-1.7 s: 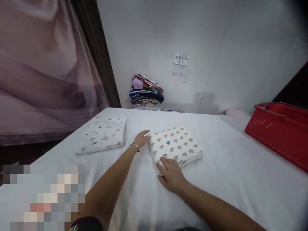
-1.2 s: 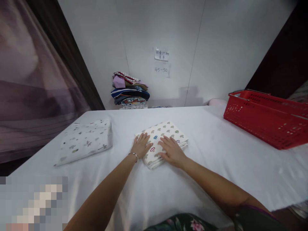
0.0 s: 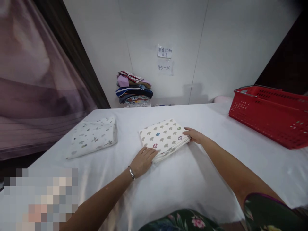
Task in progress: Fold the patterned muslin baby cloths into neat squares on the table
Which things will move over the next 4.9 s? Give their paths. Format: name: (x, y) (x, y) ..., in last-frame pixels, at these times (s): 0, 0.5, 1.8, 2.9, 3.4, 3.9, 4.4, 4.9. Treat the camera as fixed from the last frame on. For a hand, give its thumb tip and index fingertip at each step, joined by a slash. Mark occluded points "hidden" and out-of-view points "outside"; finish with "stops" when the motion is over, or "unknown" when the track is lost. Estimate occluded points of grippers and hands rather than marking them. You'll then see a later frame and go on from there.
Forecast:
cream mushroom-print muslin cloth: (164, 139) (165, 138) (158, 156) (172, 141) stops
left hand: (148, 160)/(159, 152) (150, 155)/(160, 147) (135, 163)/(142, 163) (156, 143)/(157, 145) (159, 141)/(159, 143) stops
right hand: (182, 133)/(183, 128) (186, 129)/(185, 128) unknown

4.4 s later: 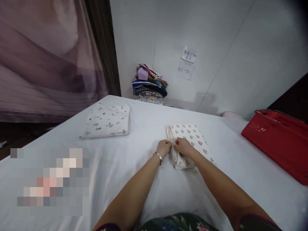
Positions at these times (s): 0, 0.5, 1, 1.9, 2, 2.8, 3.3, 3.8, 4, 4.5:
left hand: (171, 144)/(171, 146) (172, 143)/(172, 146) (173, 143)/(173, 147) (171, 147)/(174, 149) (171, 147)/(175, 148) (172, 142)/(171, 143) (171, 140)/(171, 139) (174, 140)/(170, 138) (174, 142)/(169, 137) (176, 144)/(169, 135)
right hand: (176, 146)/(176, 146) (177, 146)/(177, 146) (176, 146)/(177, 145) (174, 145)/(177, 145) (174, 145)/(177, 145) (178, 145)/(177, 144) (173, 147)/(176, 144) (175, 147)/(175, 146) (180, 152)/(179, 149) (189, 163)/(181, 157)

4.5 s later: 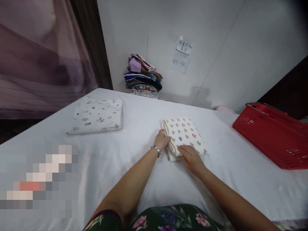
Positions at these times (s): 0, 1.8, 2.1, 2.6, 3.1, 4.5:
left hand: (170, 137)/(164, 129) (168, 131)/(161, 125) unknown
right hand: (183, 155)/(175, 150) (186, 133)/(189, 127) (178, 134)/(178, 126) (177, 135)/(177, 128) stops

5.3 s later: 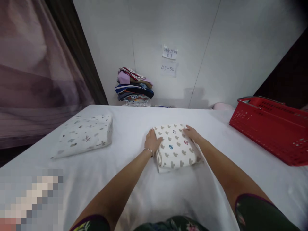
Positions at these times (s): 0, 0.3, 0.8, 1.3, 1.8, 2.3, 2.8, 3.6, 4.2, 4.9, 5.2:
cream mushroom-print muslin cloth: (176, 147) (175, 146) (175, 147) (175, 149) (174, 147) (175, 147) (177, 148) (154, 104) (148, 157) stops
left hand: (162, 138)/(154, 130) (158, 142)/(153, 138) (167, 168)/(160, 168) (162, 168)/(158, 174) (162, 144)/(153, 142) (162, 138)/(160, 144) (161, 138)/(162, 140) (132, 115)/(125, 103) (130, 188)/(143, 177) (145, 189)/(147, 180) (143, 186)/(145, 178)
right hand: (183, 129)/(186, 126) (186, 135)/(190, 132) (196, 151)/(198, 147) (194, 150)/(197, 144) (184, 130)/(189, 129) unknown

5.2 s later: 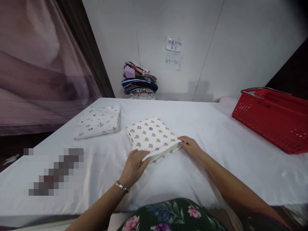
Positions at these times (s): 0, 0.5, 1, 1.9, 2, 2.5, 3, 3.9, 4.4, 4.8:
left hand: (148, 159)/(150, 154) (146, 156)/(150, 155) (147, 165)/(151, 160) (133, 146)/(131, 149) (133, 146)/(132, 149) (134, 147)/(132, 152) (131, 141)/(129, 147) (131, 139)/(130, 144) stops
right hand: (181, 142)/(177, 140) (178, 147)/(173, 141) (171, 150)/(165, 148) (138, 154)/(142, 156) (138, 153)/(142, 155) (137, 153)/(141, 156) (137, 153)/(141, 156) (139, 160)/(137, 157) (136, 162)/(135, 158) (139, 162)/(135, 159)

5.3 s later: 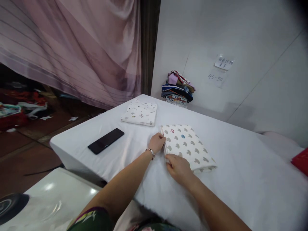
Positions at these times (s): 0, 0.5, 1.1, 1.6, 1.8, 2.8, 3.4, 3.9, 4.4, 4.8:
left hand: (165, 138)/(163, 140) (167, 131)/(163, 135) (166, 129)/(162, 132) (164, 128)/(162, 131) (164, 127)/(163, 131) (166, 132)/(162, 138) stops
right hand: (170, 164)/(165, 160) (169, 164)/(164, 162) (168, 164)/(164, 162) (167, 165)/(164, 165) (170, 160)/(165, 159) (167, 147)/(168, 150) (166, 150)/(164, 148) (166, 166)/(165, 148) (181, 150)/(182, 140) (193, 142)/(196, 137)

